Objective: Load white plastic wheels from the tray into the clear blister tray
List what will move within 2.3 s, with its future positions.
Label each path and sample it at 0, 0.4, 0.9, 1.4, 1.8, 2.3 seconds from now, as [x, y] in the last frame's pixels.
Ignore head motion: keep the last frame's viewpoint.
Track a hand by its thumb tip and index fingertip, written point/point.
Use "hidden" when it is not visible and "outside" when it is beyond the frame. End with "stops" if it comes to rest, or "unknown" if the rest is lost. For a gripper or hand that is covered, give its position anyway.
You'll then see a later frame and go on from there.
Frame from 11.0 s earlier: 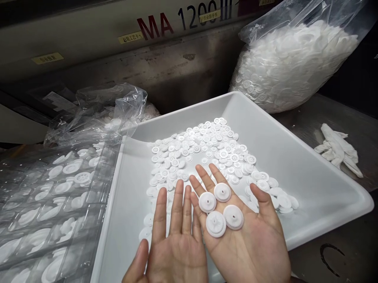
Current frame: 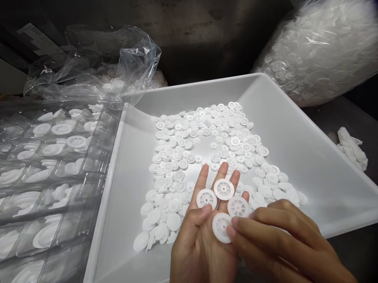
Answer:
bunch of four white plastic wheels: [223, 206] [222, 207] [222, 207] [224, 209] [228, 211] [232, 210]
left hand: [207, 197]/[204, 168] [221, 207]/[201, 167] [221, 207]/[201, 167] [227, 223]/[204, 166] [211, 200]/[213, 168] [201, 193]/[217, 166]
right hand: [251, 230]/[233, 245] [258, 236]/[249, 243] unknown

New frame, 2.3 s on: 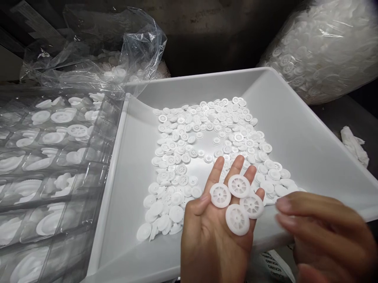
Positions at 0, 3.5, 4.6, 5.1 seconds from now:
left hand: [208, 185]/[222, 159] outside unknown

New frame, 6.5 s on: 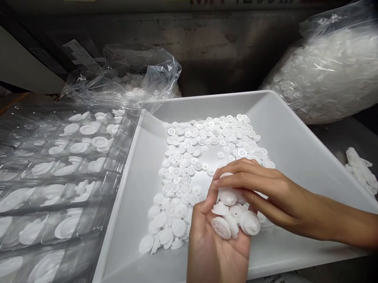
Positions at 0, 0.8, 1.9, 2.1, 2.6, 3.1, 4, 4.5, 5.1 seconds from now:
handful of white plastic wheels: [234, 212] [234, 217] [235, 218] [234, 219] [235, 220] [238, 219] [235, 216] [240, 220] [236, 220]
left hand: [216, 185]/[218, 172] [214, 188]/[223, 169] [211, 194]/[226, 169] [209, 193]/[219, 171] [208, 194]/[222, 172] [210, 191]/[225, 173] [211, 195]/[218, 171] [215, 194]/[226, 172] [207, 192]/[228, 170]
right hand: [237, 194]/[213, 190] [241, 202]/[221, 166] [244, 199]/[227, 168] [256, 201]/[236, 166] [254, 197]/[235, 176] [247, 202]/[229, 168] [253, 194]/[235, 170] [249, 191]/[236, 175] [253, 205]/[242, 198]

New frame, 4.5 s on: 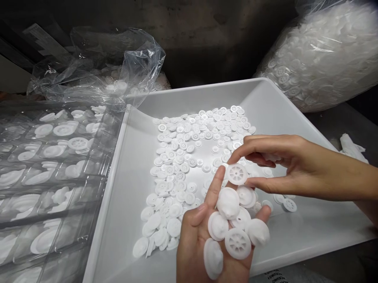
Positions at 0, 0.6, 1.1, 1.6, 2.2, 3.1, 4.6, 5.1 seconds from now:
handful of white plastic wheels: [234, 219] [231, 219] [228, 217] [225, 216] [222, 216] [217, 215] [213, 213] [225, 215]
left hand: [208, 194]/[219, 169] [200, 192]/[222, 166] [201, 199]/[215, 164] [196, 196]/[211, 165] [193, 195]/[204, 170] [186, 199]/[207, 170] [189, 197]/[201, 168] [205, 186]/[219, 162]
right hand: [243, 189]/[229, 172] [248, 204]/[237, 196] [241, 183]/[260, 187] [248, 172]/[266, 180] [258, 198]/[265, 189] [254, 212]/[246, 215] [262, 203]/[251, 190] [237, 205]/[222, 201]

